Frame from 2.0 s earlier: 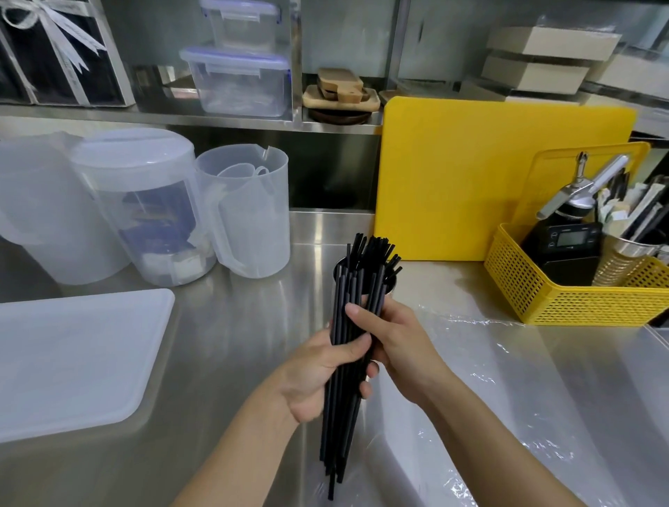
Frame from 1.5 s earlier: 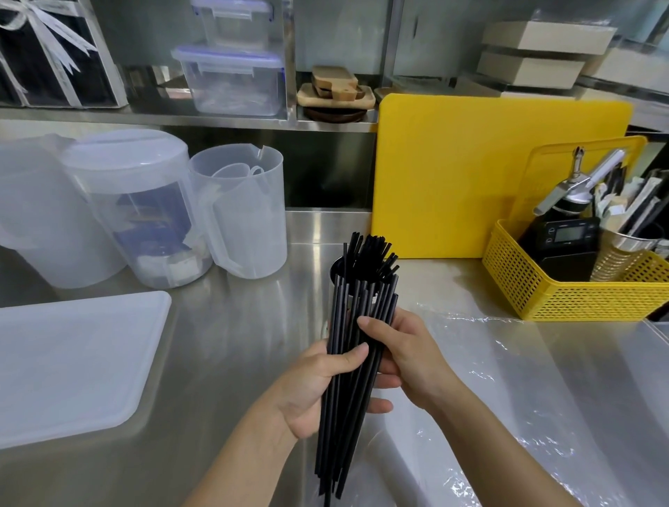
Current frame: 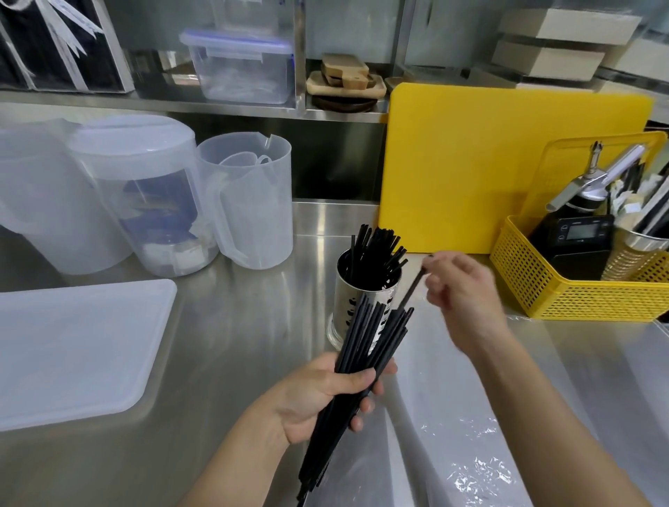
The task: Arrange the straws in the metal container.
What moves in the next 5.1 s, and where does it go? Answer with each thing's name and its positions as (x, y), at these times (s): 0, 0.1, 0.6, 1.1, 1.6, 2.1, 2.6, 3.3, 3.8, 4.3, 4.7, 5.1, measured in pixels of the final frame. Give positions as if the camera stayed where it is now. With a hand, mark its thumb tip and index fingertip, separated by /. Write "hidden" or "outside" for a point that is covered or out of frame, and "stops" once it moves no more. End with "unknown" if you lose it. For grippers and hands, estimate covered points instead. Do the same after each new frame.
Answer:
bundle of black straws: (347, 389) (338, 387) (308, 349) (332, 361) (352, 377) (345, 384) (345, 385) (341, 401) (338, 402) (336, 397) (303, 368) (309, 328)
single black straw: (391, 318) (404, 305) (327, 316) hidden hidden hidden hidden hidden hidden hidden hidden hidden
pair of black straws: hidden hidden hidden hidden hidden hidden hidden hidden hidden (374, 340) (424, 248) (339, 281)
left hand: (383, 378)/(395, 371) (373, 374)/(384, 369) (322, 300)/(341, 309) (362, 334)/(369, 331) (377, 349)/(400, 347) (379, 378)/(397, 360) (372, 387)/(390, 370) (369, 409)/(389, 391) (368, 409)/(386, 393) (365, 396)/(379, 383) (334, 350)/(352, 351) (325, 273)/(323, 300)
right hand: (423, 264)/(430, 265) (456, 246)/(466, 246) (339, 356)/(349, 359) (356, 297)/(343, 313) (358, 317)/(360, 331) (385, 292)/(375, 296) (395, 279)/(400, 290) (388, 334)/(375, 324) (377, 339)/(368, 331) (400, 309)/(395, 300) (464, 235)/(473, 232) (360, 301)/(369, 310)

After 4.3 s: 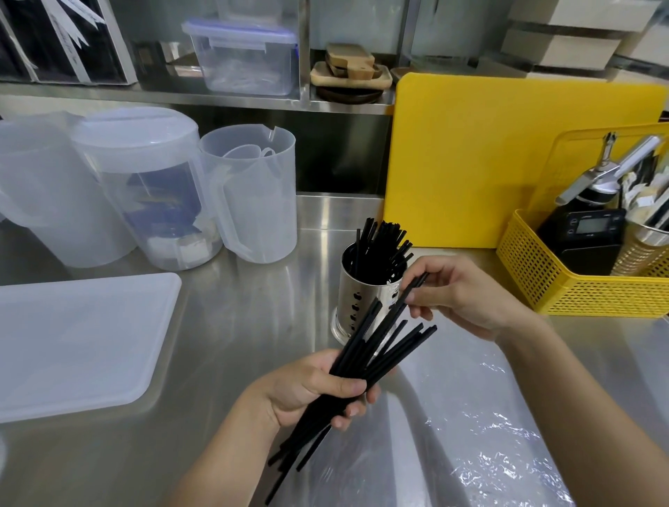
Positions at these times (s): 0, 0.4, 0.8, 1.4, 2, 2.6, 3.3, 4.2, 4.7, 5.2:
bundle of black straws: (341, 391) (307, 362) (313, 322) (314, 327) (332, 359) (345, 365) (337, 360) (324, 359) (276, 292) (300, 276)
pair of black straws: (378, 335) (431, 241) (343, 275) (323, 316) hidden hidden hidden hidden hidden hidden
single black straw: hidden hidden hidden hidden hidden hidden hidden (374, 291) (311, 290) hidden
left hand: (369, 390)/(384, 378) (338, 345)/(356, 345) (330, 267)/(327, 294) (352, 303)/(339, 311) (367, 366)/(357, 371) (379, 357)/(363, 359) (354, 308)/(382, 322) (359, 344)/(353, 348) (280, 248)/(296, 256) (311, 243)/(312, 262)
right hand: (405, 303)/(401, 294) (472, 228)/(481, 226) (365, 295)/(374, 305) (362, 283)/(363, 297) (392, 223)/(389, 217) (382, 268)/(372, 278) (346, 303)/(359, 267) (420, 229)/(432, 234) (339, 308)/(349, 319) (360, 283)/(340, 292)

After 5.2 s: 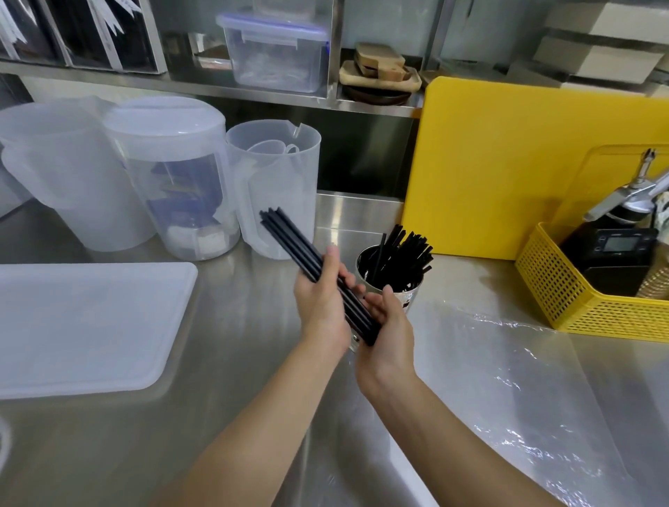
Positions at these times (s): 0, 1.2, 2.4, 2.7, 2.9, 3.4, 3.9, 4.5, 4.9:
bundle of black straws: (321, 276) (416, 243) hidden hidden hidden hidden hidden hidden hidden
bundle of black straws: hidden hidden hidden hidden (398, 251) (388, 228) (382, 204) (375, 184) (389, 150)
left hand: (334, 244)/(334, 262) (376, 228)/(376, 225) (400, 245)/(410, 231) (410, 254)/(417, 248) (409, 249)/(411, 245) (399, 202)/(407, 203) (390, 172)/(400, 171) (370, 150)/(379, 144) (404, 134)/(411, 122)
right hand: (380, 287)/(360, 295) (394, 221)/(413, 225) (444, 257)/(439, 258) (441, 268)/(438, 268) (442, 271)/(439, 271) (448, 266)/(442, 267) (455, 231)/(457, 229) (364, 196)/(373, 191) (373, 158)/(374, 143)

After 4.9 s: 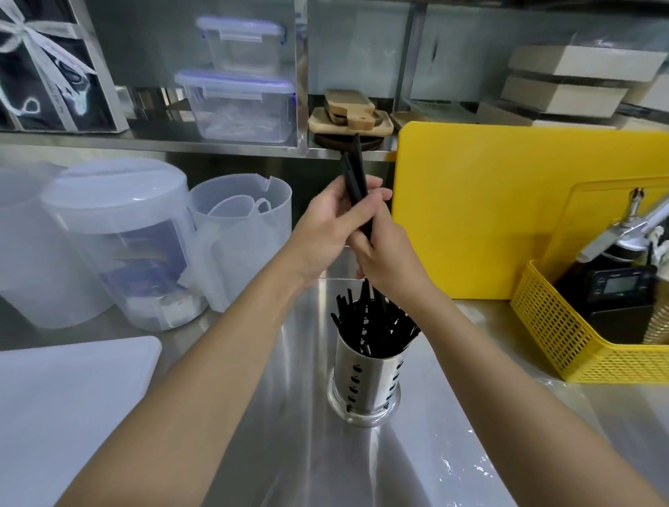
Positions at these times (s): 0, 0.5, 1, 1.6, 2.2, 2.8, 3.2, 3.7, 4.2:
bundle of black straws: (363, 212) (337, 273) (391, 442) (402, 446) (402, 451) (398, 457) (394, 464) (389, 463) (382, 453)
left hand: (377, 197)/(383, 184) (338, 206)/(346, 231) (433, 370)/(434, 383) (429, 387)/(450, 376) (427, 402)/(438, 374) (423, 405)/(436, 382) (430, 424)/(438, 389) (422, 425)/(429, 392) (412, 417)/(419, 378)
right hand: (346, 221)/(346, 202) (346, 319)/(347, 308) (409, 333)/(403, 356) (434, 344)/(414, 354) (415, 367)/(403, 371) (398, 377)/(396, 373) (381, 389)/(382, 389) (394, 374)/(375, 377) (387, 382)/(372, 376)

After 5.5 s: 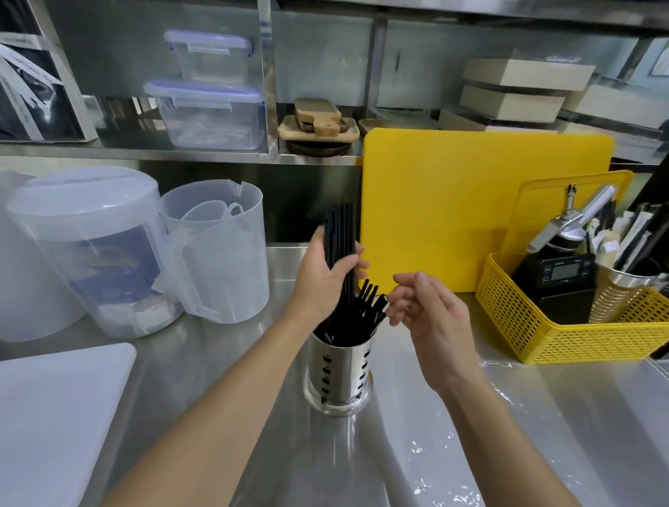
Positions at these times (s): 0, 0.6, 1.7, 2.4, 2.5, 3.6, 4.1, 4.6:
bundle of black straws: (341, 272) (337, 306) hidden hidden hidden hidden hidden hidden
single black straw: hidden hidden hidden (384, 225) (404, 198) hidden hidden hidden
left hand: (356, 251)/(354, 235) (351, 265)/(348, 254) (337, 263)/(344, 261) (308, 245)/(317, 253) (322, 236)/(330, 249) (342, 266)/(330, 255) (346, 323)/(342, 290) (343, 308)/(330, 278)
right hand: (416, 275)/(390, 280) (400, 303)/(391, 307) (365, 266)/(369, 269) (423, 176)/(424, 196) (431, 183)/(428, 196) (384, 279)/(384, 279) (352, 311)/(346, 286) (350, 303)/(357, 279)

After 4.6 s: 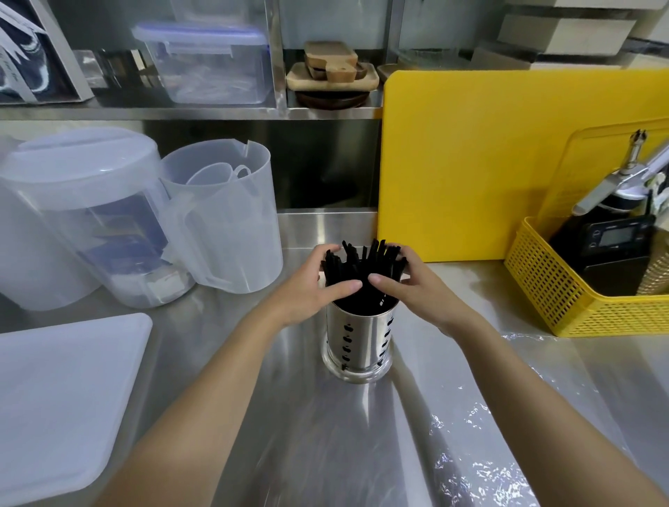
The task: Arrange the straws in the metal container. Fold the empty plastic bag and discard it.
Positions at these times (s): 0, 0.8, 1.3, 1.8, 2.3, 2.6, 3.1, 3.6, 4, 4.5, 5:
clear plastic bag: (508, 431) (508, 431) (473, 442) (470, 446) (474, 439) (465, 502) (487, 495) (446, 387) (456, 400) (451, 477) (455, 487)
left hand: (360, 279)/(345, 247) (434, 422)/(398, 373) (457, 413)/(431, 405) (446, 420)/(449, 425) (421, 435)/(441, 430) (392, 441)/(424, 465) (430, 415)/(466, 459) (410, 371)/(427, 374) (486, 449)/(456, 439) (419, 447)/(451, 455) outside/(463, 475)
right hand: (367, 274)/(376, 247) (516, 395)/(536, 338) (574, 428)/(598, 425) (598, 470)/(597, 465) (615, 478)/(604, 456) outside (567, 456)/(547, 423) (548, 404)/(556, 403) (556, 416)/(563, 417) (578, 479)/(582, 478) outside/(549, 467)

